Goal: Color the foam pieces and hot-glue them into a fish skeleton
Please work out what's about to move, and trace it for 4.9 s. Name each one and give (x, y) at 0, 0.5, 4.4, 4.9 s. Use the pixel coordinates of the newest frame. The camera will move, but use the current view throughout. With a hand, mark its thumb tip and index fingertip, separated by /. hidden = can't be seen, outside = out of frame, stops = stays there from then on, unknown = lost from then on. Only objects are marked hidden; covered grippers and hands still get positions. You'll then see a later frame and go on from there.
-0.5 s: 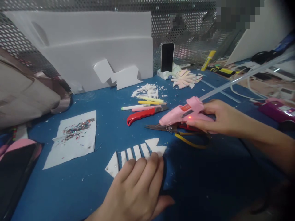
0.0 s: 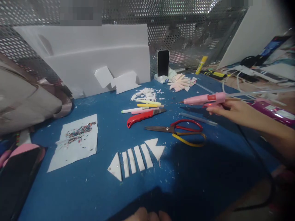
right hand: (207, 110)/(210, 113) (208, 114)/(209, 110) (160, 150)/(158, 149) (160, 148)/(158, 148)

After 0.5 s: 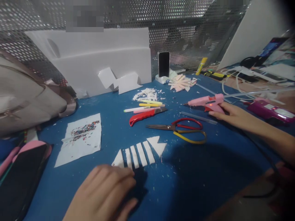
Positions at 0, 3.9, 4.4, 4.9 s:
right hand: (208, 112)/(209, 109) (162, 146)/(160, 146) stops

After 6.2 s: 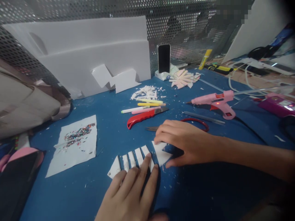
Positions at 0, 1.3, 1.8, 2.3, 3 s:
left hand: (165, 211)/(156, 168) (165, 212)/(157, 168) (165, 211)/(156, 168) (166, 211)/(157, 168) (176, 212)/(164, 172)
right hand: (166, 166)/(156, 145) (166, 160)/(166, 147) (163, 152)/(162, 153) (164, 147)/(164, 149) (164, 147)/(164, 149)

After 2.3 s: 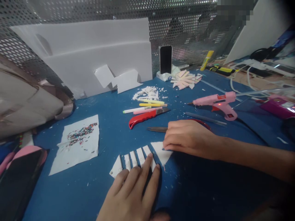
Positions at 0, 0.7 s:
left hand: (168, 210)/(158, 168) (178, 211)/(166, 172)

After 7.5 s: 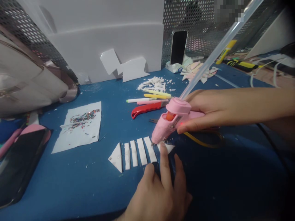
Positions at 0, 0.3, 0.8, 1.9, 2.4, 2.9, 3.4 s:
pink hot glue gun: (171, 120) (169, 122) (166, 123) (167, 124) (169, 120) (172, 116) (173, 115)
left hand: (186, 187)/(177, 158) (186, 188)/(176, 158) (187, 187)/(177, 158) (187, 187)/(177, 158) (188, 188)/(177, 158) (186, 187)/(177, 157) (190, 203)/(176, 158)
right hand: (181, 128)/(182, 130) (181, 129)/(182, 133) (176, 132)/(166, 133) (177, 131)/(167, 135) unknown

